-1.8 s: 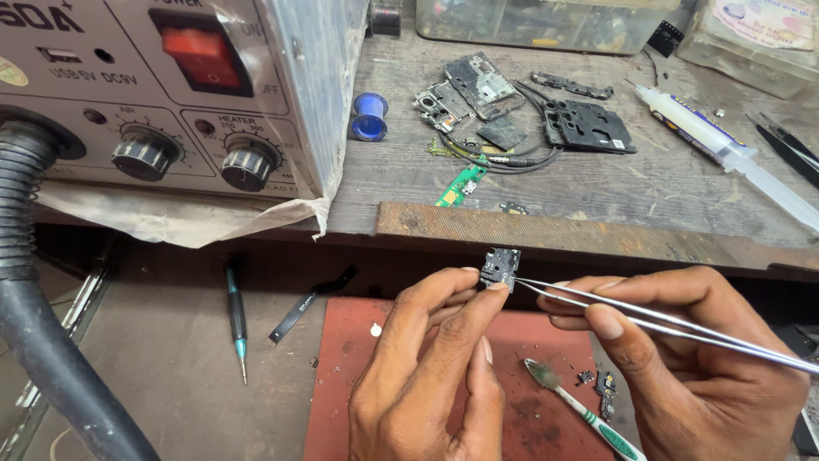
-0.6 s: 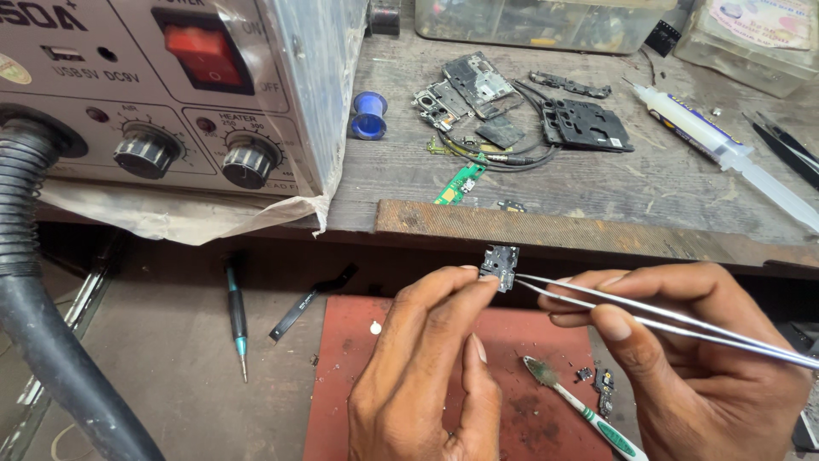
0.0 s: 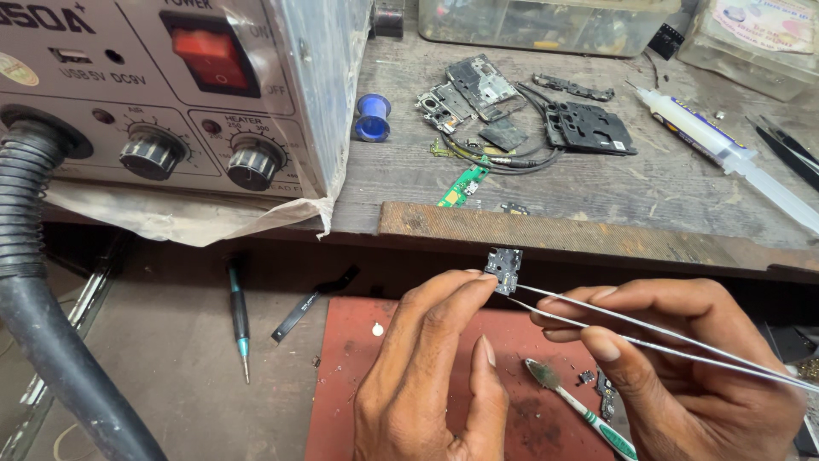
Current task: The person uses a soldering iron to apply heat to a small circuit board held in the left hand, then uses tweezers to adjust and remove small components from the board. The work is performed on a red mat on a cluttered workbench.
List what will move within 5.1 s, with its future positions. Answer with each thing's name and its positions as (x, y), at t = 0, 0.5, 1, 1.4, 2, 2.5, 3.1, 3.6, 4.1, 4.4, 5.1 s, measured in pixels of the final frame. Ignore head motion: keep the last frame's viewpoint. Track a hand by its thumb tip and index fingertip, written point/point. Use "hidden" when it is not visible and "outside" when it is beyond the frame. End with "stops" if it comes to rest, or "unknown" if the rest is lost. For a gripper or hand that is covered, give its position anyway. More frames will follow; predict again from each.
long metal tweezers: (668, 342) (668, 346) (667, 345) (669, 346) (669, 344) (674, 335) (673, 332) (672, 332) (671, 337) (696, 321) (696, 226)
left hand: (478, 358)/(484, 277) (474, 357)/(485, 275) (474, 355)/(485, 277) (474, 356)/(485, 276) (472, 356)/(484, 274) (473, 355)/(501, 285) (468, 355)/(492, 275) (467, 357)/(491, 275) (465, 358)/(490, 276) (477, 355)/(486, 278) (470, 371)/(471, 257)
right hand: (602, 322)/(614, 297) (596, 326)/(607, 299) (594, 326)/(606, 298) (597, 328)/(606, 299) (602, 329)/(610, 299) (612, 319)/(624, 294) (605, 319)/(614, 290) (600, 319)/(609, 287) (602, 328)/(614, 294) (651, 326)/(655, 294) (658, 232)/(620, 221)

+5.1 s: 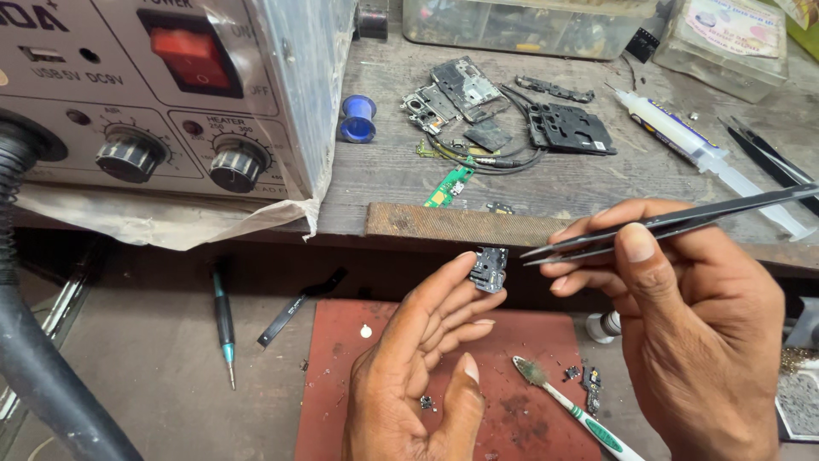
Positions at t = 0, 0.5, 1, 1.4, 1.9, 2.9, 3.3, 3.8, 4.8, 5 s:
long metal tweezers: (672, 223) (663, 197) (647, 201) (643, 198) (642, 197) (643, 198) stops
left hand: (458, 368)/(458, 256) (444, 377)/(455, 258) (448, 382)/(457, 259) (451, 383)/(456, 261) stops
right hand: (636, 229)/(600, 219) (611, 228)/(572, 219) (582, 241)/(556, 231) (581, 239)/(553, 234) (579, 237)/(550, 238) (581, 234)/(553, 240) (593, 235)/(561, 236) stops

